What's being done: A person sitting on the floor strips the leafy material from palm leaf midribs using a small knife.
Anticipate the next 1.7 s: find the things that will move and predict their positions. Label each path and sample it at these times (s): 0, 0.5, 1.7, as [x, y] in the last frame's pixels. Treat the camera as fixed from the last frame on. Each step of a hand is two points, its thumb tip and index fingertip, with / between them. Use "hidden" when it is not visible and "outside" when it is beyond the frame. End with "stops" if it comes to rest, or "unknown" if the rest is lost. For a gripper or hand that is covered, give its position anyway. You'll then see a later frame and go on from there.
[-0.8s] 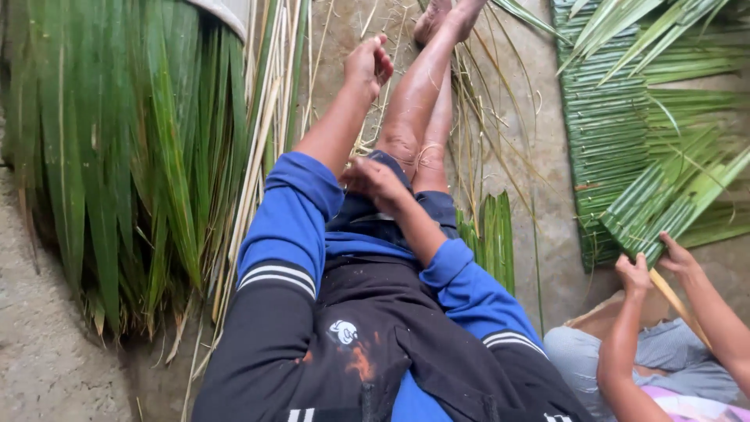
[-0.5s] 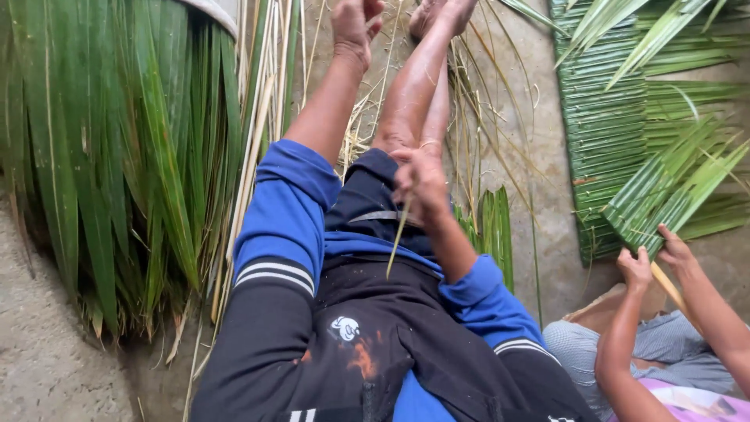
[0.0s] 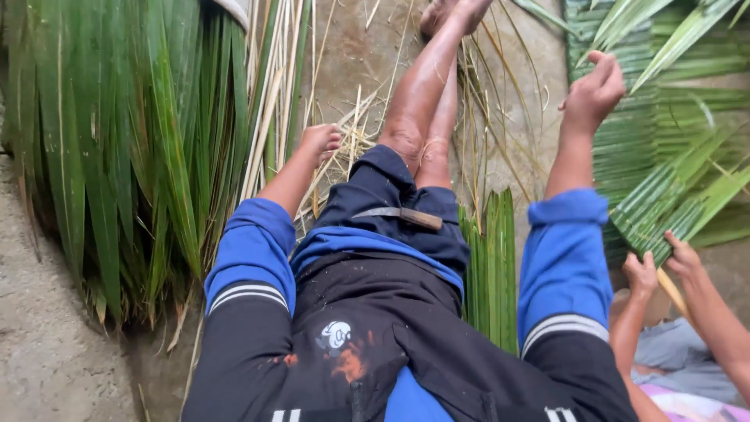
thin pale palm midrib strip: [562, 107] [520, 149] hidden
left hand: [335, 124]/[331, 124] [316, 170]/[319, 174] [286, 196]/[273, 187]
right hand: [602, 60]/[580, 61] [566, 106]/[550, 111] [383, 218]/[391, 190]

